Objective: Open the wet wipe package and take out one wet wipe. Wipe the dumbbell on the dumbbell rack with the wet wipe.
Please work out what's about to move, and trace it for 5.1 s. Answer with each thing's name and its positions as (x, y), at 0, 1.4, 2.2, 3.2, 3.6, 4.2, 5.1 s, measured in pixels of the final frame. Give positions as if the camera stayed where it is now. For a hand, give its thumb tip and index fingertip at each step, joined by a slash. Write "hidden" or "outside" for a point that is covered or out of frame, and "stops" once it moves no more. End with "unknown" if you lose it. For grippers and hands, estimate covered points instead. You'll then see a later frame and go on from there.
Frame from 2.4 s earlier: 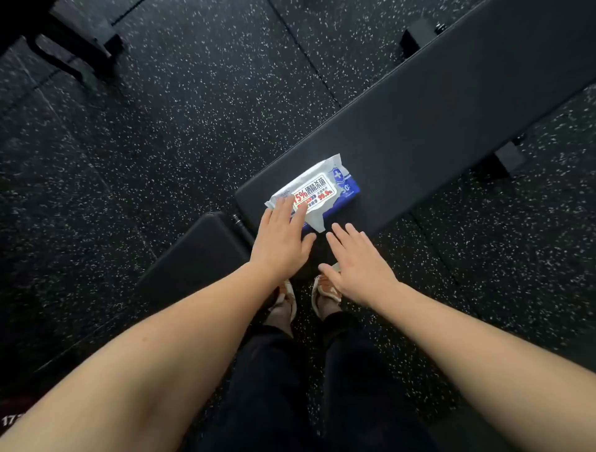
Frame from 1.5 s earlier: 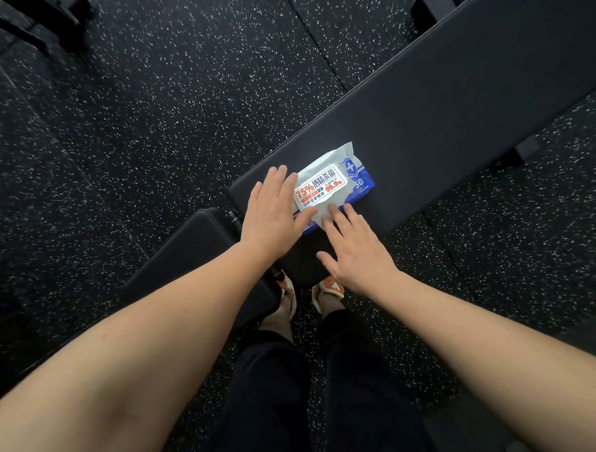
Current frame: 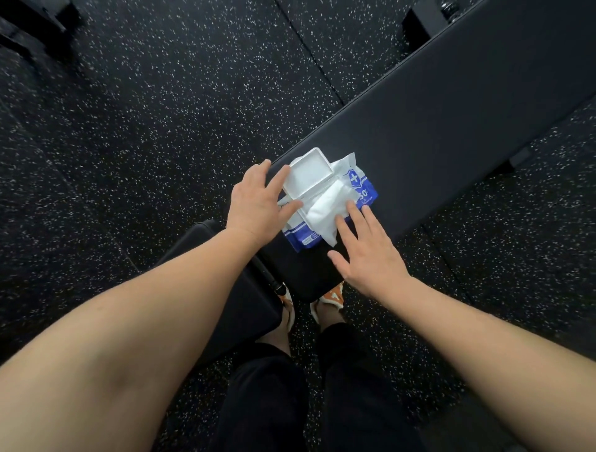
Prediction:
blue and white wet wipe package: (328, 200) (326, 198) (317, 199) (303, 204) stops
white wet wipe: (328, 207) (328, 207) (321, 215) (317, 236) (290, 252) (242, 296) (144, 442)
left hand: (298, 200)/(283, 165) (314, 238)/(295, 198) (314, 239)/(295, 197) (318, 277)/(290, 204) (280, 290)/(248, 209) (189, 340)/(151, 264) outside
right hand: (332, 250)/(343, 213) (334, 240)/(338, 217) (331, 215)/(334, 218) (323, 224)/(326, 226) (295, 237)/(292, 237) (219, 302)/(224, 293) outside

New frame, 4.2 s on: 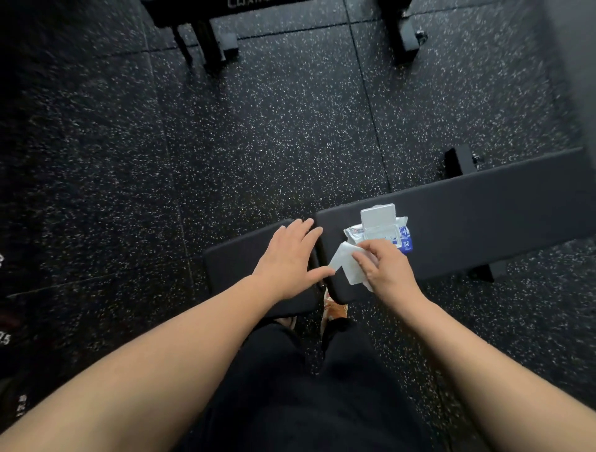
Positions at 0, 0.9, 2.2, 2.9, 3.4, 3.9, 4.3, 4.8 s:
white wet wipe: (350, 262) (315, 306) outside outside outside outside outside outside
left hand: (332, 267)/(317, 224) (293, 351)/(249, 319) outside outside outside outside outside outside
right hand: (356, 254)/(355, 252) (318, 297)/(318, 293) outside outside outside outside outside outside

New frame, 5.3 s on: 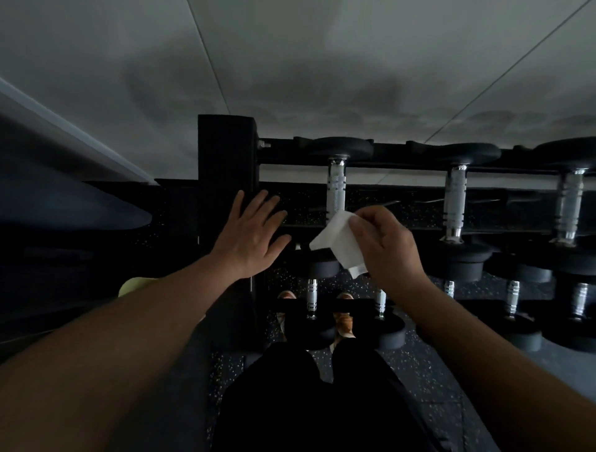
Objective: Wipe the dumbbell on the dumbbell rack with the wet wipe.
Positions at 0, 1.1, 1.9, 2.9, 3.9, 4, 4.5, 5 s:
white wet wipe: (341, 240) (324, 211) (327, 204) (325, 193) (324, 191) (326, 185) (328, 197) (320, 196)
left hand: (288, 235)/(282, 213) (286, 227)/(279, 209) (292, 216)/(287, 189) (293, 209)/(288, 184) stops
right hand: (356, 219)/(353, 219) (331, 196)/(336, 197) (323, 200)/(337, 193) (319, 188)/(342, 179) (318, 182)/(345, 176) (317, 175)/(345, 168) (318, 185)/(345, 181) (317, 205)/(326, 185)

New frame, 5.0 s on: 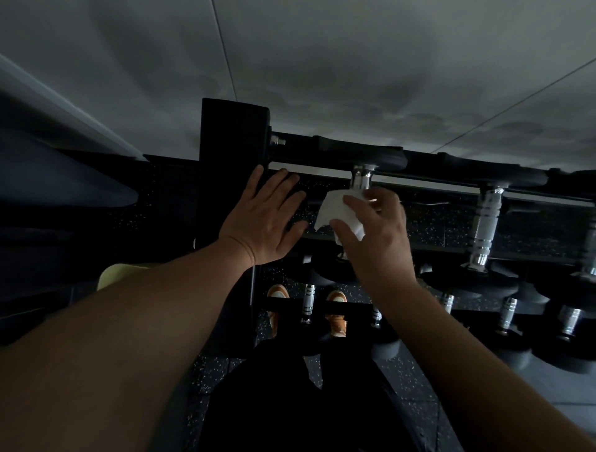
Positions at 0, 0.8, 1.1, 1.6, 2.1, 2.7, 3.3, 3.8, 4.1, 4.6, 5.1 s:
white wet wipe: (339, 211) (341, 205) (343, 199) (344, 204) (345, 211) (345, 201) (345, 202) (350, 203) (346, 230) (363, 240) (392, 256)
left hand: (303, 220)/(296, 191) (304, 219)/(296, 193) (303, 219)/(295, 193) (302, 219)/(295, 194) (302, 218)/(294, 197) (302, 218)/(292, 202) (301, 218)/(289, 206) (302, 217)/(288, 207) (302, 219)/(289, 207) (326, 232)/(311, 205) (368, 251)/(350, 213)
right hand: (336, 221)/(347, 198) (345, 222)/(351, 202) (354, 216)/(363, 185) (353, 219)/(353, 184) (343, 226)/(341, 196) (346, 216)/(344, 186) (345, 216)/(342, 187) (355, 210)/(361, 190) (351, 236)/(355, 218) (373, 241)/(374, 222) (403, 260)/(405, 234)

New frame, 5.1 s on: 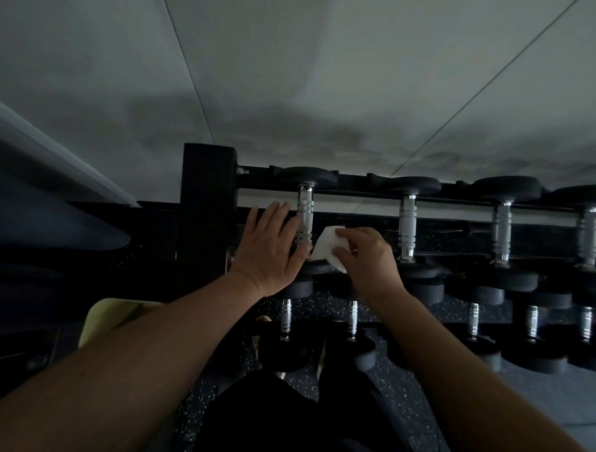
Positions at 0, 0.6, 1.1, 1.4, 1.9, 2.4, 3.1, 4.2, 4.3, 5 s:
white wet wipe: (330, 247) (426, 245) (417, 215) (402, 217) (402, 234) (401, 225) (404, 224) (401, 212) (402, 222) (401, 243)
left hand: (307, 241)/(297, 218) (390, 246)/(372, 228) (383, 243)/(363, 232) (383, 245)/(364, 229) (376, 246)/(353, 229) (376, 251)/(355, 236) stops
right hand: (337, 248)/(338, 230) (437, 241)/(436, 225) (429, 216)/(428, 200) (410, 226)/(412, 209) (409, 242)/(408, 224) (406, 232)/(405, 211) (410, 228)/(418, 213) (402, 207)/(414, 201) (401, 219)/(416, 211) (397, 246)/(415, 236)

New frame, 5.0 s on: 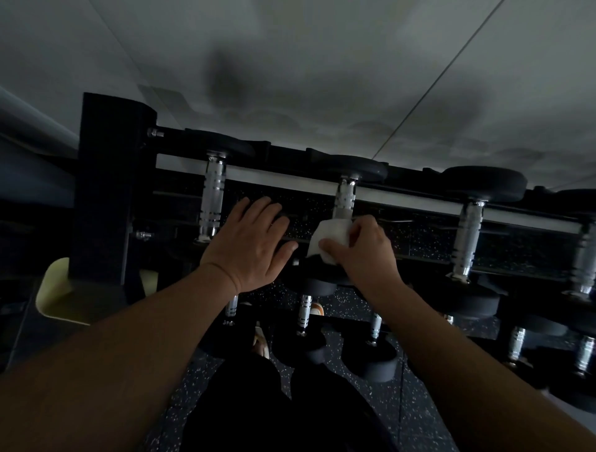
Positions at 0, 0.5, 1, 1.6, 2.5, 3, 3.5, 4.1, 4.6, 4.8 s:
white wet wipe: (329, 239) (334, 213) (350, 239) (446, 257) (488, 227) (465, 236) (466, 226) (465, 245) (465, 257) (469, 256)
left hand: (290, 242)/(277, 224) (291, 244)/(277, 226) (293, 238)/(280, 219) (410, 250)/(384, 224) (470, 261)/(428, 240) (467, 262)/(425, 241) (468, 262)/(424, 241) (466, 263)/(424, 241) (466, 262)/(427, 238) (465, 264)/(428, 236)
right hand: (323, 241)/(348, 232) (332, 211)/(355, 206) (355, 233)/(368, 234) (454, 251)/(466, 257) (499, 218)/(505, 227) (472, 230)/(478, 225) (473, 220)/(480, 216) (463, 237)/(478, 231) (464, 264)/(474, 247) (469, 262)/(475, 248)

